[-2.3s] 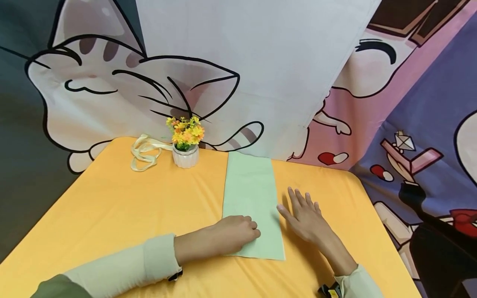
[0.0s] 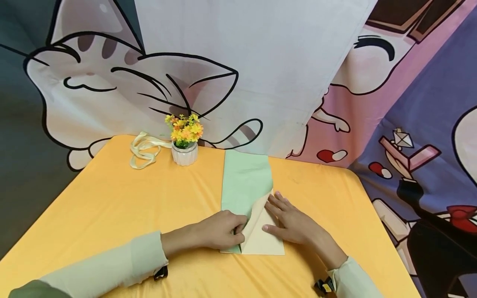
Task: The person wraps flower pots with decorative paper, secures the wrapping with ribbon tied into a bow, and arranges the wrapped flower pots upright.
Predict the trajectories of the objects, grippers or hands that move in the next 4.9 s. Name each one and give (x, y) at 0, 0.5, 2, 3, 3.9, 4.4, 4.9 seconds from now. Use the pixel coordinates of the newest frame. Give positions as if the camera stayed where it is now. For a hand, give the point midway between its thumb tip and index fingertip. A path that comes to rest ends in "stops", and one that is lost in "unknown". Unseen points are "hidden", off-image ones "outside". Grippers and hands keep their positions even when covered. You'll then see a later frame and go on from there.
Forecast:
left hand: (237, 237) (235, 219) (207, 193) (212, 194) (212, 193) (196, 171) (180, 149)
right hand: (265, 215) (260, 219) (279, 219) (281, 227) (283, 243) stops

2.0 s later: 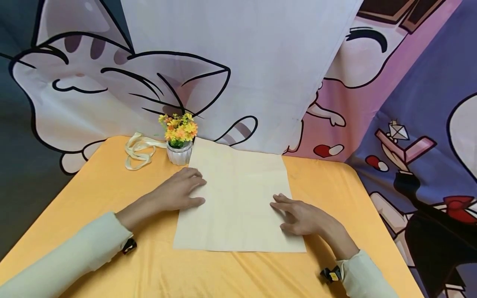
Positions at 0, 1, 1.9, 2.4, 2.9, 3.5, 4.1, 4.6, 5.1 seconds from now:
white pot with yellow flowers: (179, 142) (179, 142) (179, 142) (179, 142) (179, 142) (180, 141) (181, 141) (197, 143) (213, 149)
left hand: (203, 193) (208, 193) (208, 192) (192, 170) (175, 149) (179, 148) (179, 148) (191, 150) (206, 157)
right hand: (276, 216) (278, 224) (281, 240) stops

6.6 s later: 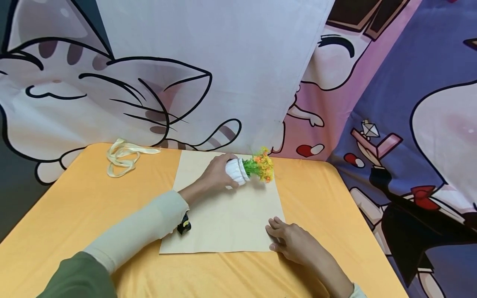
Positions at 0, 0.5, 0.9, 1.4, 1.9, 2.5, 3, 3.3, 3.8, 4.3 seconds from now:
white pot with yellow flowers: (247, 169) (257, 174) (266, 182) (269, 186) (268, 186) (265, 185) (259, 184) stops
left hand: (236, 172) (247, 175) (256, 181) (260, 184) (256, 182) (226, 187) (204, 187) (191, 186) (181, 177) (187, 176)
right hand: (266, 240) (266, 240) (266, 240) (266, 240) (267, 240) (263, 219) (256, 196) (253, 187) (254, 184) (255, 183)

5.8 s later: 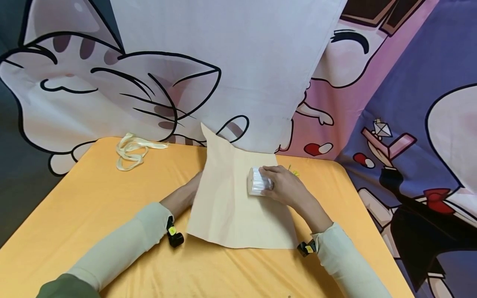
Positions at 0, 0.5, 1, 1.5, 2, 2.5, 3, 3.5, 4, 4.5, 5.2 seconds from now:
green and cream wrapping paper: hidden (239, 194) (243, 190) (255, 191) (267, 186) (267, 187) (267, 188) (268, 193) (269, 194) (269, 197) (270, 199)

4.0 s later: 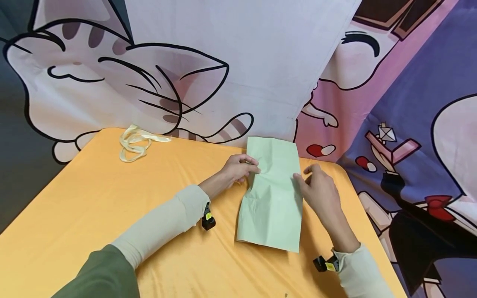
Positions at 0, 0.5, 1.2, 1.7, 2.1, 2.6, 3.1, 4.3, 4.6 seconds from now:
green and cream wrapping paper: (272, 193) (272, 195) (272, 198) (270, 196) (270, 196) (268, 184) (263, 171) stops
white pot with yellow flowers: hidden hidden hidden (301, 181) (300, 180) hidden hidden (276, 152) (273, 151)
left hand: (260, 167) (259, 167) (259, 168) (260, 168) (261, 167) (262, 168) (260, 173) (256, 177) (252, 176)
right hand: (296, 176) (257, 178) (261, 183) (260, 183) (261, 180) (269, 187) (276, 184) (271, 180) (268, 178)

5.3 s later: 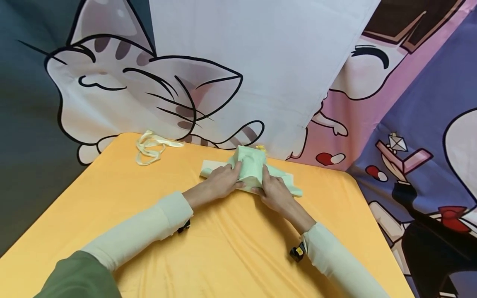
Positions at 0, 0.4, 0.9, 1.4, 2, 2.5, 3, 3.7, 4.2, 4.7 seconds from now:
green and cream wrapping paper: (250, 171) (240, 169) (230, 170) stops
white pot with yellow flowers: (260, 148) (248, 146) (239, 147) stops
left hand: (242, 175) (230, 174) (221, 175) (222, 176) (219, 171) (218, 172) unknown
right hand: (258, 176) (246, 174) (238, 175) (236, 173) (227, 171) (222, 169) stops

